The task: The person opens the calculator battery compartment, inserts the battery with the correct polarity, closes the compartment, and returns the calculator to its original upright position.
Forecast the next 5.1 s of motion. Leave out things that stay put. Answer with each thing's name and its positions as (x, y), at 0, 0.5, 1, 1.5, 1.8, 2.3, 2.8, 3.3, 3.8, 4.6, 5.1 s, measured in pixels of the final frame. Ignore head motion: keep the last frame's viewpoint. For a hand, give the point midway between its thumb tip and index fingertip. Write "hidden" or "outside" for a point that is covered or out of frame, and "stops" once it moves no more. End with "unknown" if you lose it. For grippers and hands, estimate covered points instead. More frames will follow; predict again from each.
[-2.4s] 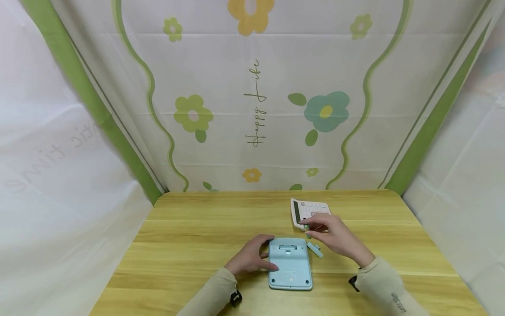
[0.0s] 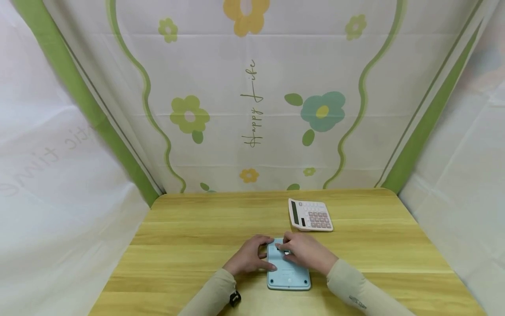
light blue battery cover: (313, 250) (313, 250) (313, 250) (313, 250) (310, 247) (311, 245) (307, 238) (301, 240) (293, 240) (283, 243) (283, 246)
right hand: (280, 256) (282, 256) (291, 256) (316, 241) (313, 250) (314, 250) (307, 243) (303, 244) (295, 245) (283, 251) (283, 254)

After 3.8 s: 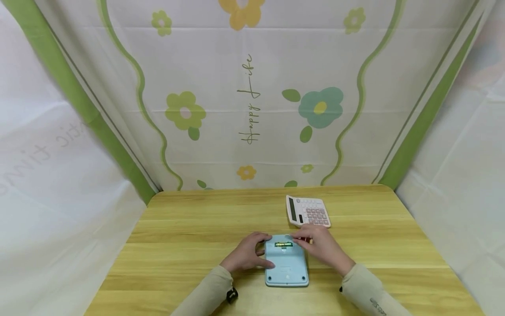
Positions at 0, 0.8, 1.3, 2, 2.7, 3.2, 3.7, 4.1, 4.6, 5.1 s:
light blue battery cover: (290, 237) (280, 241) (280, 243) (281, 245) (281, 245) (281, 245) (281, 245) hidden hidden hidden
left hand: (274, 254) (274, 254) (274, 253) (274, 254) (274, 254) (273, 253) (271, 257) (273, 256) (277, 245) (286, 247)
right hand: (292, 243) (280, 248) (281, 251) (282, 254) (282, 253) (283, 254) (286, 254) (286, 252) (286, 236) (292, 228)

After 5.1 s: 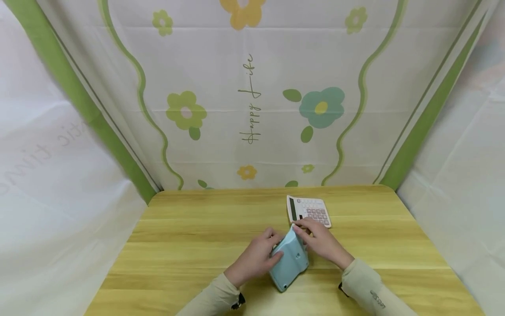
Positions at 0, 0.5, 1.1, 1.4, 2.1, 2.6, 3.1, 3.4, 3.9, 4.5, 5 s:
light blue calculator: (289, 259) (290, 261) (291, 261) (295, 255) (286, 251) (286, 253) (307, 253) (325, 253) (350, 255) (366, 250) (364, 235)
left hand: (286, 247) (289, 250) (293, 253) (295, 261) (284, 272) (274, 264) (293, 269) (308, 274) (331, 288) (347, 286) (341, 267)
right hand: (292, 229) (297, 234) (301, 237) (304, 240) (304, 258) (305, 261) (327, 260) (345, 259) (373, 260) (391, 253) (388, 238)

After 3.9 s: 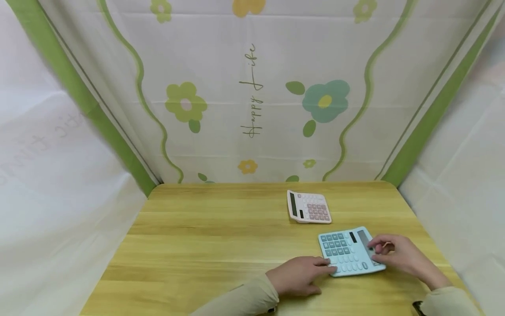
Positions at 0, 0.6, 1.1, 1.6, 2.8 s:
light blue calculator: (350, 252) (367, 247) (365, 231) (359, 221) (351, 207)
left hand: (331, 284) (347, 283) (341, 264) (318, 233) (292, 213)
right hand: (373, 257) (392, 251) (389, 235) (380, 224) (373, 205)

